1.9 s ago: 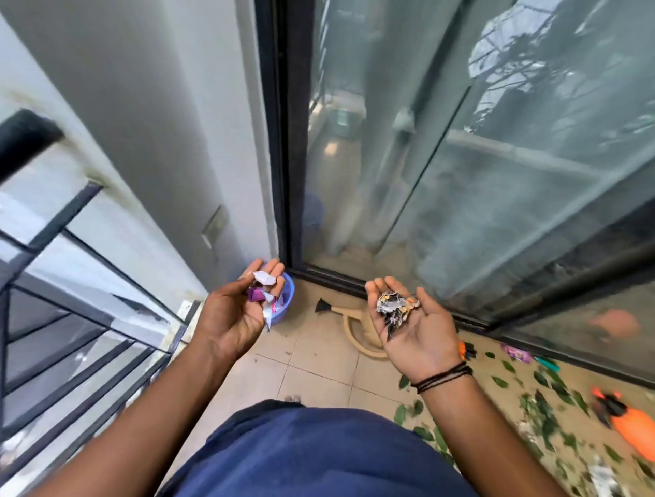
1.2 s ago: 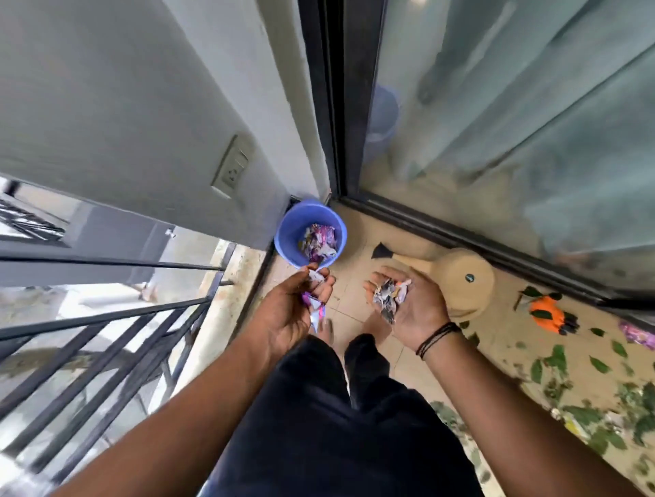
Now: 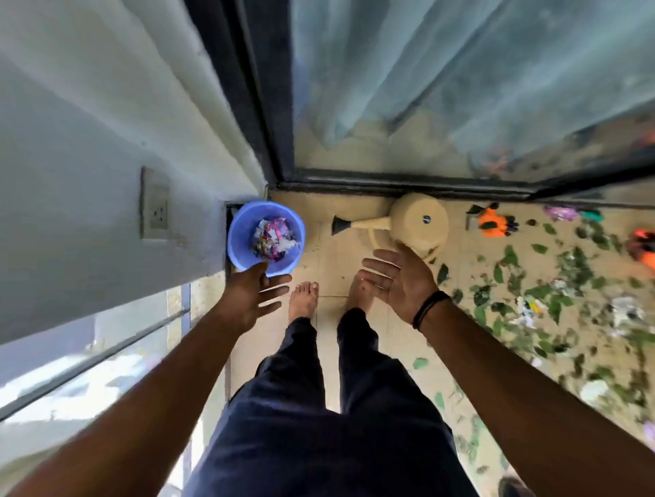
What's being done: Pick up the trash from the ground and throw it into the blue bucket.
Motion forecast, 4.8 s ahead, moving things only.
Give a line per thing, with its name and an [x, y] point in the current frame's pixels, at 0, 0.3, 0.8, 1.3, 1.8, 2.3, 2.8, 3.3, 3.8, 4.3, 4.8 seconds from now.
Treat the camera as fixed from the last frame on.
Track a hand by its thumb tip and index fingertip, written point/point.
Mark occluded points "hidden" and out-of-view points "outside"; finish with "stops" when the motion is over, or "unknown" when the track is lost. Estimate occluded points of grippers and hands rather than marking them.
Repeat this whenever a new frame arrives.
folded lilac paper slip: [537, 364] [537, 364] [537, 364] [537, 364] [537, 364] [537, 364] [537, 364] [544, 360] [543, 364] [542, 368] [563, 360]
crumpled lilac paper: hidden [526, 321] [526, 321] [526, 321] [526, 321] [526, 321] [526, 321] [526, 321] [526, 321] [529, 325] [570, 334]
twisted white paper strip: hidden hidden [517, 321] [517, 321] [517, 321] [517, 321] [517, 321] [517, 321] [517, 321] [517, 321] [555, 333]
left hand: [271, 264]/[271, 283] [376, 247]/[385, 254] outside outside outside outside [511, 315]/[513, 319] [514, 308]/[523, 308] [510, 307]/[526, 311] [531, 324]/[538, 320] [568, 331]/[568, 330]
right hand: [393, 245]/[370, 257] [616, 319]/[570, 310] outside outside outside outside [533, 363]/[531, 363] [546, 362]/[545, 364] [542, 359]/[537, 353] [551, 368]/[543, 364] [568, 354]/[572, 349]

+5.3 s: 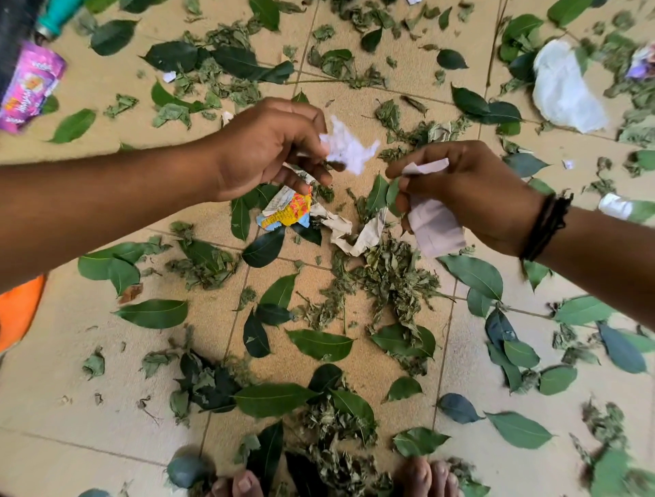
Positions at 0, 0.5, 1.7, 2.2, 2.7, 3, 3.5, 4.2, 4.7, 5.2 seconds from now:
folded lilac paper slip: [434, 217] [436, 247] [446, 255] outside hidden hidden hidden hidden hidden hidden
crumpled lilac paper: [348, 147] hidden [252, 174] [274, 346] hidden hidden hidden hidden hidden hidden
yellow printed wrapper: [288, 207] [288, 207] [298, 181] [326, 285] hidden hidden hidden hidden hidden hidden
left hand: [313, 156]/[308, 156] [287, 158]/[276, 158] [276, 162]/[269, 161] [281, 318]/[262, 341] unknown
right hand: [404, 188]/[395, 186] [392, 224]/[387, 223] [389, 214]/[388, 222] [430, 409]/[415, 464] unknown

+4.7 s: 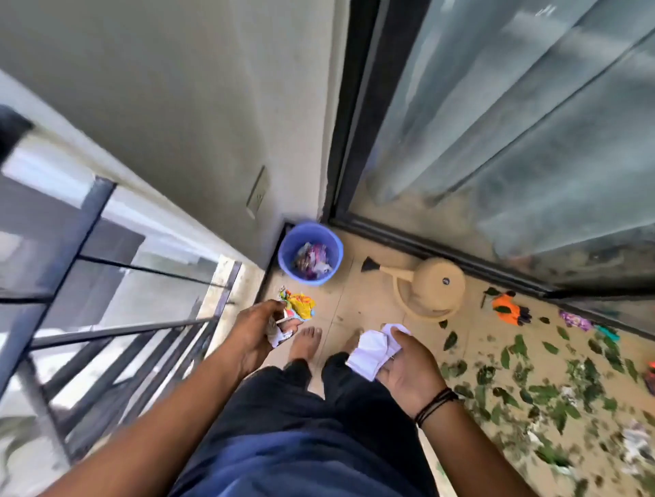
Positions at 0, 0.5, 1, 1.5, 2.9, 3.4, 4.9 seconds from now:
folded lilac paper slip: [375, 350] [329, 313] [323, 251] [323, 254] hidden hidden hidden
crumpled lilac paper: [280, 329] [291, 299] hidden hidden hidden hidden hidden
yellow printed wrapper: [299, 304] [303, 291] [304, 242] hidden hidden hidden hidden
left hand: [284, 310]/[294, 308] [293, 290]/[296, 290] [295, 252]/[295, 261] [296, 268]/[300, 269] outside outside [553, 444]/[557, 452]
right hand: [387, 334]/[384, 337] [339, 319]/[337, 315] [326, 257]/[327, 257] [362, 315]/[357, 316] outside outside [582, 483]/[580, 491]

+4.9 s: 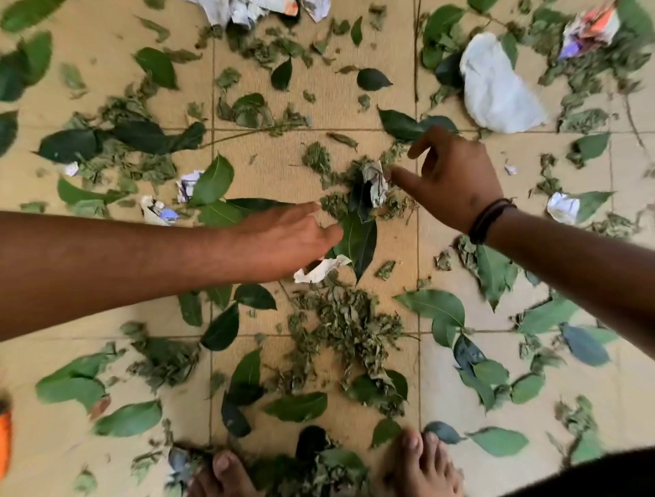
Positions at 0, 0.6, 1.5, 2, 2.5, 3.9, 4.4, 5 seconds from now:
twisted white paper strip: [320, 270] [297, 281] [350, 195] [373, 220] [373, 220] [346, 238] [332, 270] [324, 270]
black and white newspaper scrap: [376, 182] [401, 170] hidden hidden hidden hidden hidden hidden
small white paper ball: [563, 208] [563, 208] [563, 208] [561, 204] [534, 212] hidden hidden hidden
left hand: [312, 250]/[328, 246] [285, 285]/[302, 261] [384, 162]/[366, 165] [442, 203]/[398, 200] [429, 201]/[395, 207] [388, 216]/[368, 220] [377, 232]/[360, 232] [384, 241]/[367, 245]
right hand: [385, 168]/[408, 159] [403, 167]/[416, 174] [463, 188]/[460, 208] [557, 207]/[571, 213] [539, 207]/[550, 218] [539, 162]/[520, 164] [517, 167]/[514, 164] [480, 156]/[474, 157]

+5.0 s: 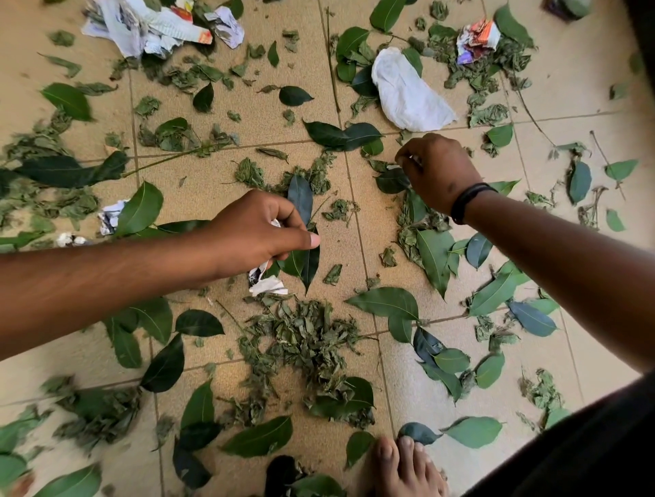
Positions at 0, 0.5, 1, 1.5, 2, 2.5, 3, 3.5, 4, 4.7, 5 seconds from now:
twisted white paper strip: [267, 282] [269, 290] [270, 292] [270, 296] [286, 326] hidden hidden hidden hidden hidden hidden
left hand: [318, 241]/[303, 247] [324, 252]/[307, 259] [320, 252]/[303, 260] [319, 259]/[303, 265] [297, 264]/[291, 281] unknown
right hand: [403, 153]/[399, 155] [392, 156]/[395, 156] [426, 150]/[415, 148] [402, 152]/[404, 151] [400, 233]/[399, 237] unknown

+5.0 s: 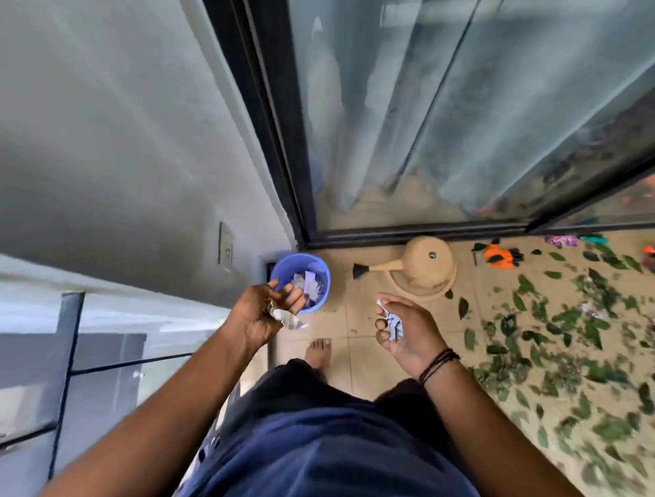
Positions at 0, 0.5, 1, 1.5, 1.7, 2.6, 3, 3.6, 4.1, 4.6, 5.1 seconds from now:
twisted white paper strip: [287, 318] [290, 290] hidden hidden hidden hidden hidden hidden hidden hidden hidden
black and white newspaper scrap: [392, 324] [319, 309] [312, 301] hidden hidden hidden hidden hidden hidden hidden hidden
left hand: [279, 310]/[277, 287] [283, 287]/[286, 284] [283, 287]/[284, 293] [303, 295]/[311, 301] [317, 281]/[329, 290] [644, 315]/[653, 327] outside outside outside [618, 312]/[609, 309] [599, 308]/[591, 304]
right hand: [377, 310]/[373, 303] [315, 302]/[314, 299] [309, 285]/[307, 289] [332, 286]/[323, 289] [395, 293]/[387, 295] outside outside outside outside [634, 323]/[628, 325] [605, 315]/[604, 317]

